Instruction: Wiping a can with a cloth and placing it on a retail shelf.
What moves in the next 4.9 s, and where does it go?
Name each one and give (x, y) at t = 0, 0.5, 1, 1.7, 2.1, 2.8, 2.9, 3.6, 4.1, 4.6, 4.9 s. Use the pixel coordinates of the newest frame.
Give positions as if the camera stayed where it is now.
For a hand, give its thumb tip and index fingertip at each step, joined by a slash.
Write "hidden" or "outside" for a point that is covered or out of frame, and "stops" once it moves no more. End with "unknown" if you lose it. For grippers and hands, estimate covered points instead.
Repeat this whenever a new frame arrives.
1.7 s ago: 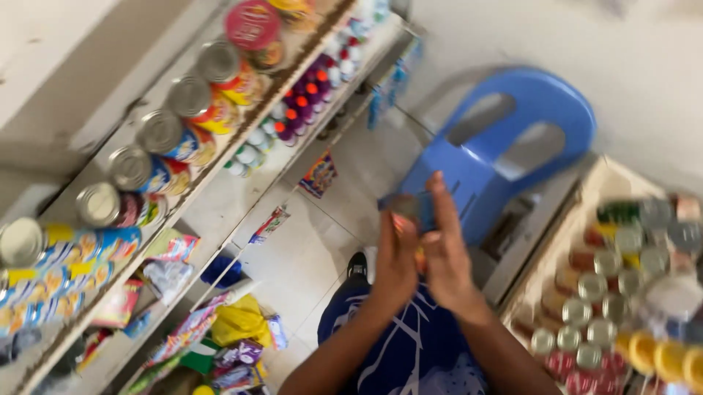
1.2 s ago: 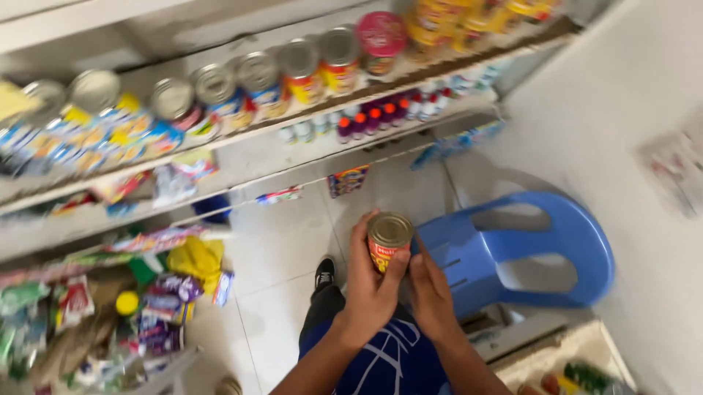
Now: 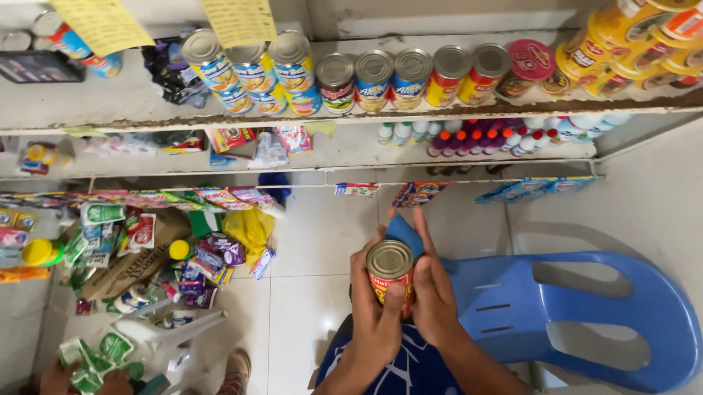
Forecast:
red-labeled tin can with gold lid: (391, 274) (382, 250) (386, 249) (388, 303) (391, 267) (456, 206) (465, 205) (495, 184) (521, 151) (524, 124) (515, 152)
blue, teal and gray striped cloth: (403, 234) (398, 219) (407, 223) (393, 258) (393, 227) (429, 163) (437, 163) (500, 133) (515, 126) (528, 107) (526, 107)
left hand: (395, 280)/(383, 238) (390, 256)/(375, 220) (388, 258)/(375, 215) (391, 319)/(378, 264) (388, 271)/(383, 239) (434, 184)/(405, 153) (453, 188)/(423, 159) (493, 161)/(484, 135) (529, 162)/(493, 127) (545, 136)/(511, 97) (535, 122)/(505, 90)
right hand: (419, 262)/(417, 210) (408, 253)/(408, 190) (420, 273)/(421, 196) (428, 290)/(399, 223) (419, 263)/(410, 200) (436, 245)/(443, 213) (450, 239)/(456, 207) (496, 189)/(479, 166) (526, 159)/(502, 136) (529, 139)/(509, 113) (521, 160)/(494, 135)

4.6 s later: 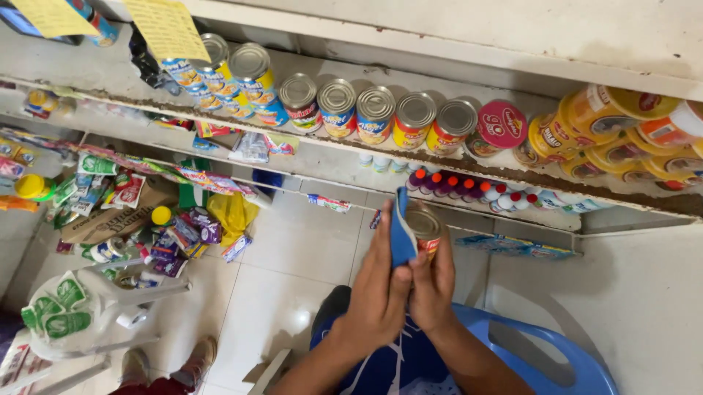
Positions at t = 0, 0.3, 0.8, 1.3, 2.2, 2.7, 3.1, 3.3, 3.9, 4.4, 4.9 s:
red-labeled tin can with gold lid: (423, 233) (413, 256) (414, 261) (446, 240) (435, 241) (415, 263) (436, 247) (435, 247) (414, 244) (393, 234) (404, 232)
blue, teal and gray striped cloth: (401, 230) (399, 230) (402, 208) (395, 228) (380, 225) (368, 222) (396, 225) (406, 250) (379, 261) (361, 259) (377, 222)
left hand: (407, 270)/(388, 214) (396, 253)/(389, 201) (383, 231)/(397, 197) (371, 218)/(384, 193) (355, 212)/(367, 190) (326, 202)/(356, 193) (392, 253)/(368, 203) (409, 269)/(416, 237) (371, 257)/(376, 258) (372, 259)/(371, 254) (377, 284)/(393, 250)
right hand: (416, 254)/(418, 212) (407, 271)/(405, 227) (431, 261)/(423, 221) (457, 242)/(459, 206) (451, 236)/(445, 207) (436, 260)/(421, 228) (452, 237)/(446, 214) (451, 238)/(440, 217) (408, 250)/(427, 213) (374, 252)/(403, 207) (398, 250)/(408, 207)

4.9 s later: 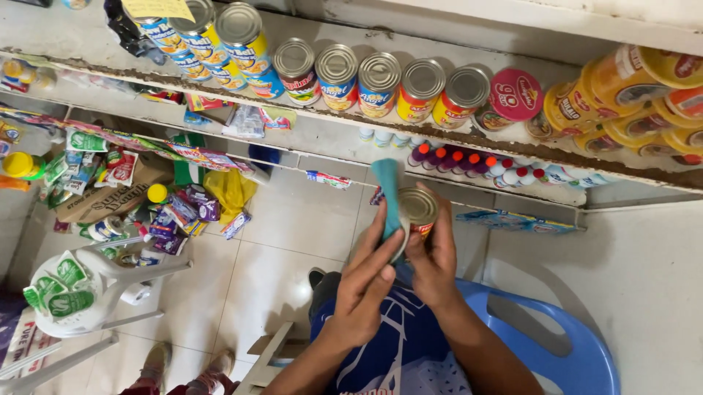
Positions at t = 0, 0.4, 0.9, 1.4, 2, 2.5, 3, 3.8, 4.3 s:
red-labeled tin can with gold lid: (417, 213) (409, 231) (399, 237) (397, 227) (386, 232) (308, 264) (295, 291) (249, 330) (311, 261)
blue, teal and gray striped cloth: (390, 203) (390, 231) (391, 212) (374, 212) (364, 220) (282, 254) (266, 269) (220, 315) (268, 282)
left hand: (392, 269)/(407, 233) (383, 242)/(384, 197) (363, 238)/(374, 178) (376, 252)/(365, 193) (370, 261)/(359, 197) (285, 305)/(258, 247) (247, 310)/(257, 258) (214, 363)/(219, 304) (265, 326)/(259, 273)
right hand: (412, 232)/(420, 186) (403, 252)/(400, 205) (387, 266)/(402, 207) (394, 252)/(399, 193) (390, 258)/(394, 200) (305, 295)/(307, 227) (276, 322)/(296, 257) (236, 366)/(267, 298) (304, 292)/(320, 236)

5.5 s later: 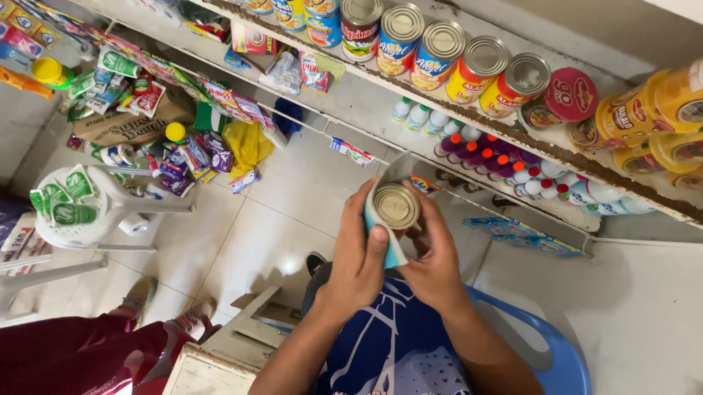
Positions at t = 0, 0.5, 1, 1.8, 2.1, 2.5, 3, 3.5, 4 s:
red-labeled tin can with gold lid: (397, 208) (413, 216) (458, 219) (455, 206) (417, 245) (392, 206) (329, 183) (321, 170) (324, 186)
blue, teal and gray striped cloth: (382, 219) (402, 204) (452, 207) (453, 236) (411, 206) (358, 196) (282, 176) (261, 179) (261, 184)
left hand: (382, 228)/(374, 178) (393, 224)/(406, 168) (459, 239)/(447, 171) (471, 254)/(434, 186) (396, 241)/(413, 193) (375, 234)/(406, 207) (292, 214)/(321, 176) (258, 220)/(282, 172) (241, 206)/(285, 170)
right hand: (376, 246)/(409, 186) (400, 257)/(414, 206) (450, 257)/(458, 216) (443, 241)/(478, 187) (421, 277)/(419, 222) (384, 244)/(401, 193) (313, 213)/(344, 166) (311, 202)/(340, 162) (299, 208)/(336, 171)

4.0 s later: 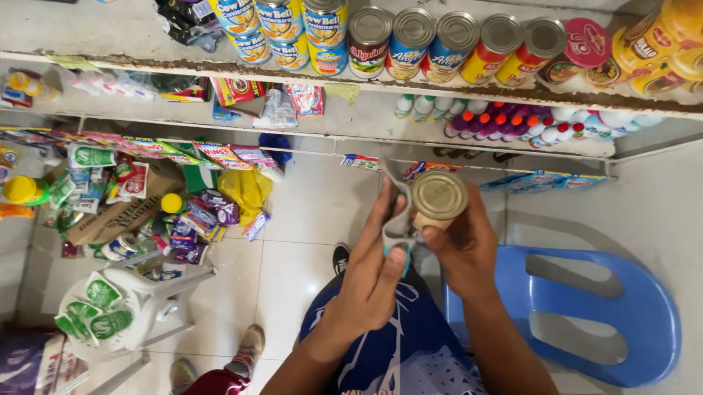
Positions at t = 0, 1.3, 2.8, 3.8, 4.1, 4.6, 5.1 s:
red-labeled tin can with gold lid: (438, 202) (541, 168) (547, 184) (486, 226) (429, 239) (368, 247) (342, 247)
blue, teal and gray striped cloth: (398, 222) (513, 172) (525, 180) (489, 241) (423, 246) (374, 275) (338, 269)
left hand: (397, 250)/(409, 200) (545, 221)/(520, 174) (550, 231)/(527, 185) (524, 255)/(462, 191) (455, 274)/(417, 208) (378, 293)/(338, 213) (320, 275)/(313, 203)
right hand: (422, 232)/(441, 184) (544, 198)/(535, 144) (551, 221)/(547, 159) (514, 263)/(480, 207) (445, 275)/(431, 216) (375, 282)/(373, 222) (347, 282)/(352, 225)

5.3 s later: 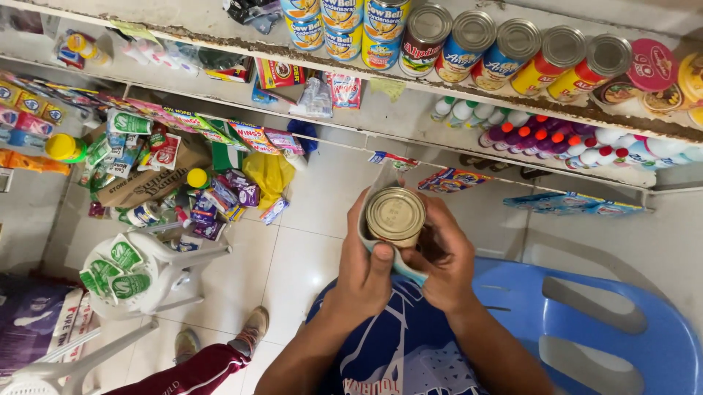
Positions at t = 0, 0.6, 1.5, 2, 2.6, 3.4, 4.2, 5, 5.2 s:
red-labeled tin can with gold lid: (395, 217) (383, 215) (368, 218) (373, 220) (363, 225) (371, 215) (372, 213) (362, 201) (345, 209)
blue, teal and gray striped cloth: (379, 236) (367, 239) (364, 239) (365, 240) (354, 242) (361, 251) (354, 241) (348, 231) (338, 236)
left hand: (383, 245)/(375, 178) (356, 241)/(366, 183) (325, 227)/(359, 174) (331, 225)/(364, 171) (318, 222)/(358, 173) (334, 230)/(359, 179) (324, 216)/(359, 166) (310, 206)/(343, 160) (288, 219)/(333, 175)
right hand: (392, 251)/(407, 194) (379, 251)/(393, 194) (364, 256)/(379, 200) (369, 258)/(380, 203) (370, 260)/(366, 218) (359, 251)/(386, 189) (356, 255)/(382, 190) (353, 241)/(365, 192) (340, 254)/(343, 208)

